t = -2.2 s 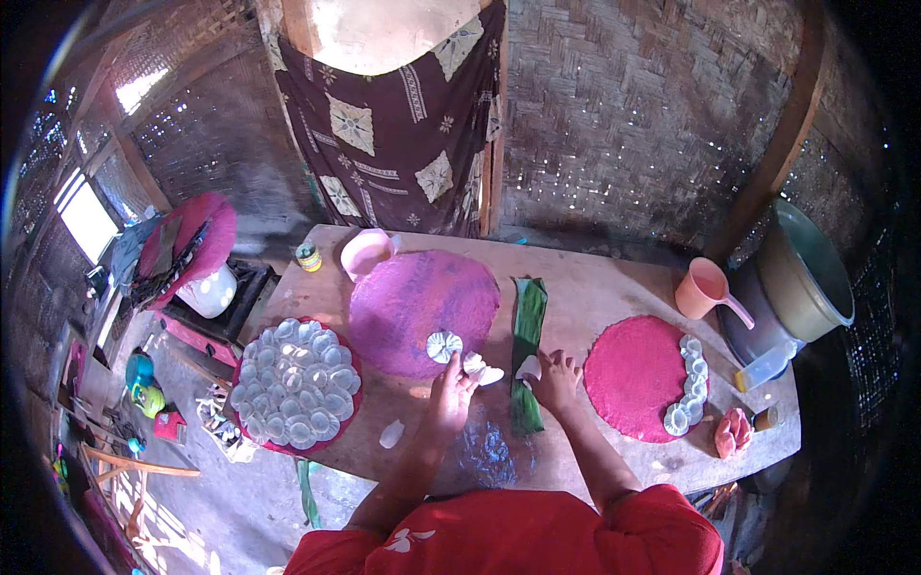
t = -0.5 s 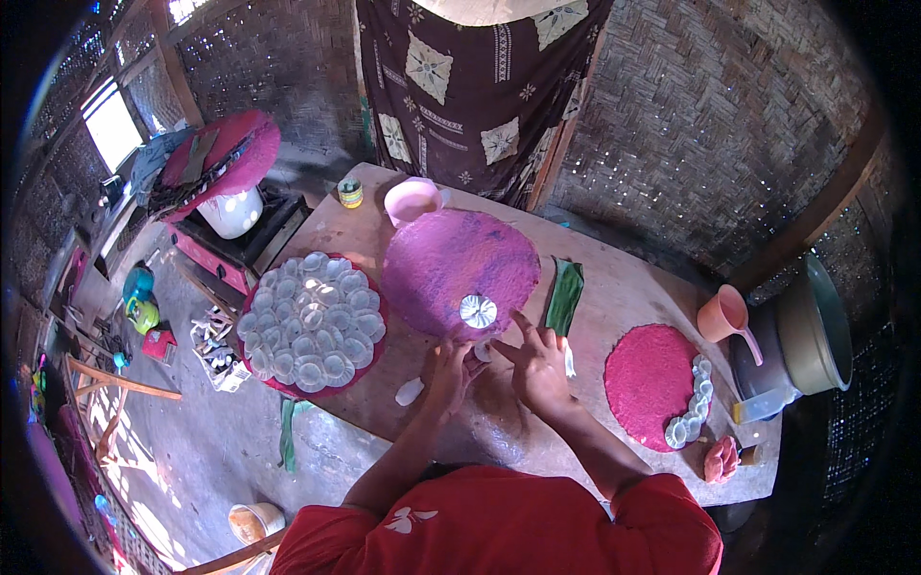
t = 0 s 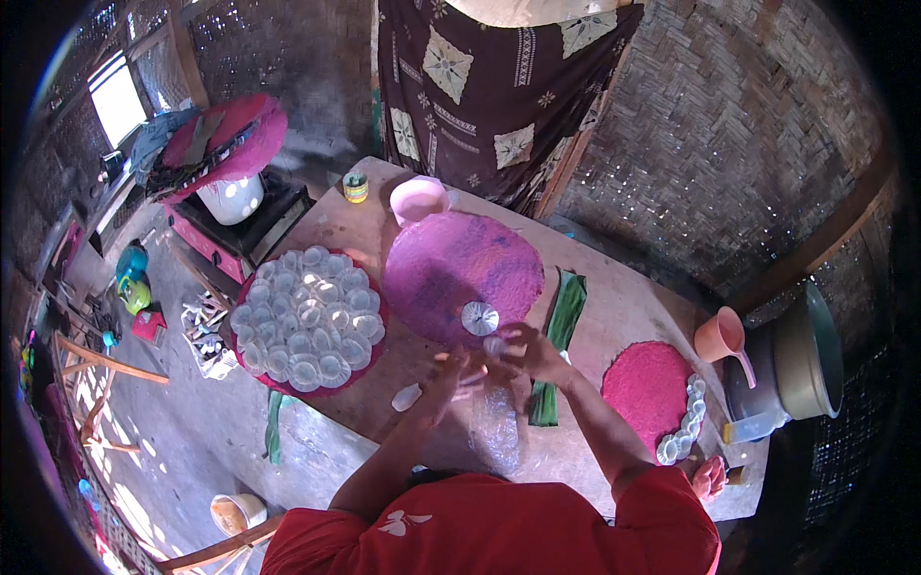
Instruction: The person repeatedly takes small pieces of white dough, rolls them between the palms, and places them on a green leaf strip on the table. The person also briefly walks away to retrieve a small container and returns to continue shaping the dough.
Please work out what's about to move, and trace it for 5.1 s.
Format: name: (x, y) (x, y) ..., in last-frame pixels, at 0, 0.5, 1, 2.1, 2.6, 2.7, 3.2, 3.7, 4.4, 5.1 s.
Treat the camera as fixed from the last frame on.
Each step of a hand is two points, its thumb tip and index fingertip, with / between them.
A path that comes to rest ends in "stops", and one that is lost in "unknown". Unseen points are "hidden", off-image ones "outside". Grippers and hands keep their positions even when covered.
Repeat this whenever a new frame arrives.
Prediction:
round white dough cup: (479, 318) (479, 320) (481, 312) (488, 340) (487, 355) (493, 357) (511, 395) (577, 410) (648, 445) (654, 450)
left hand: (460, 349)/(466, 356) (441, 336)/(438, 327) (441, 337)/(437, 329) (451, 328)/(466, 328) (456, 334)/(468, 333) (459, 335)/(470, 333) (496, 380)/(479, 354) (561, 435)/(557, 380) (521, 413)/(525, 388) (516, 409)/(518, 389)
right hand: (496, 353)/(491, 337) (497, 338)/(480, 315) (501, 329)/(487, 309) (515, 363)/(499, 340) (511, 379)/(493, 351) (514, 381)/(498, 355) (526, 392)/(538, 360) (568, 417)/(601, 387) (649, 448)/(680, 423) (710, 439)/(726, 430)

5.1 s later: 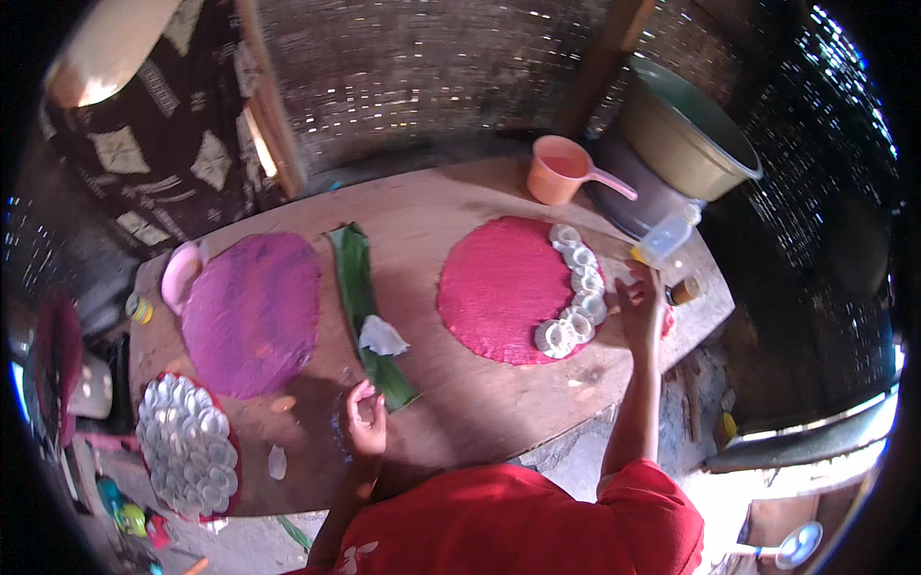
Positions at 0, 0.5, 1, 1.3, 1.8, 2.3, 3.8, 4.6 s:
light pink plastic scoop: (181, 275) (181, 275) (181, 275) (181, 275) (181, 275) (181, 275) (194, 292) (188, 294)
left hand: (380, 398)/(364, 382) (383, 434)/(380, 427) (349, 506)/(345, 500) (328, 528)/(327, 526) (226, 529)/(231, 535) (173, 488)/(145, 483) (146, 467)/(143, 456) (169, 433)/(198, 399)
right hand: (617, 288)/(629, 268) (402, 388)/(398, 383) (352, 458)/(350, 455) (311, 486)/(314, 482) (244, 506)/(245, 502) (217, 382)/(204, 356) (204, 331)/(203, 301) (160, 526)/(112, 491)

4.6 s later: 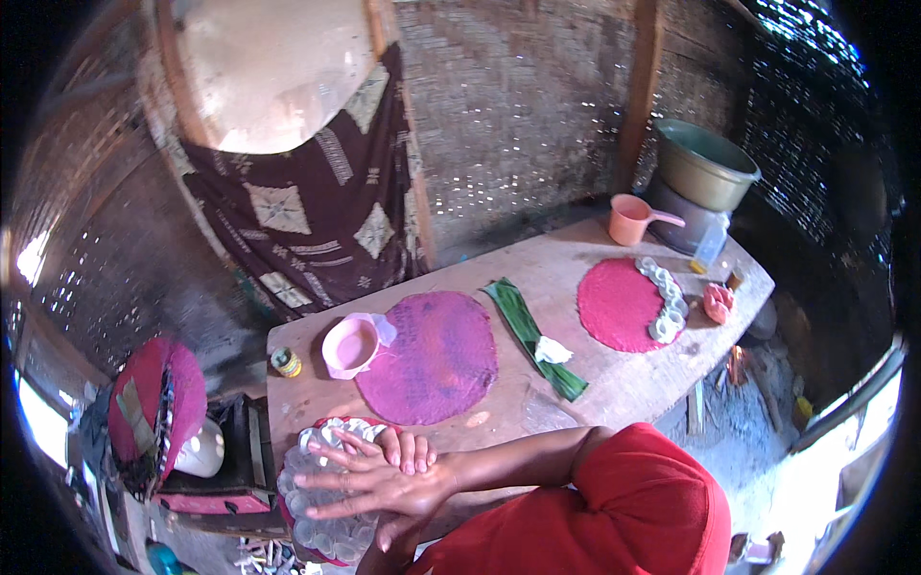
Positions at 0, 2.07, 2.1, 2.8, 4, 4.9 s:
left hand: (364, 459)/(395, 424) (596, 504)/(562, 487) (598, 503)/(566, 485) outside outside outside
right hand: (380, 541)/(322, 509) (612, 496)/(581, 539) (609, 485)/(581, 532) outside outside (305, 547)/(303, 537)

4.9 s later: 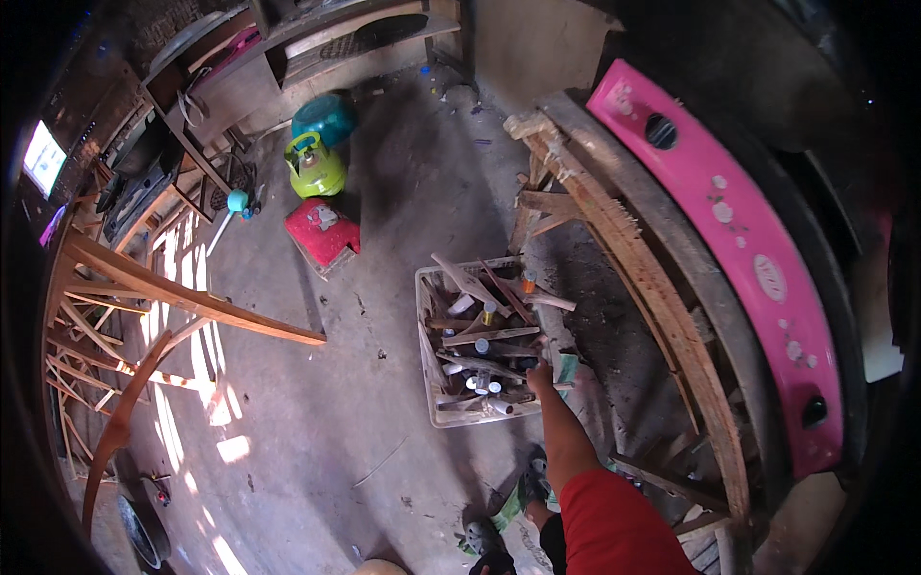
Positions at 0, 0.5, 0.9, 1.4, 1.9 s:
small dark bottle: (532, 364) (543, 392) outside hidden hidden
left hand: (505, 558)/(485, 533) (516, 542)/(498, 516) outside/(604, 568) unknown
right hand: (525, 368)/(539, 358) (529, 389)/(542, 391) outside unknown

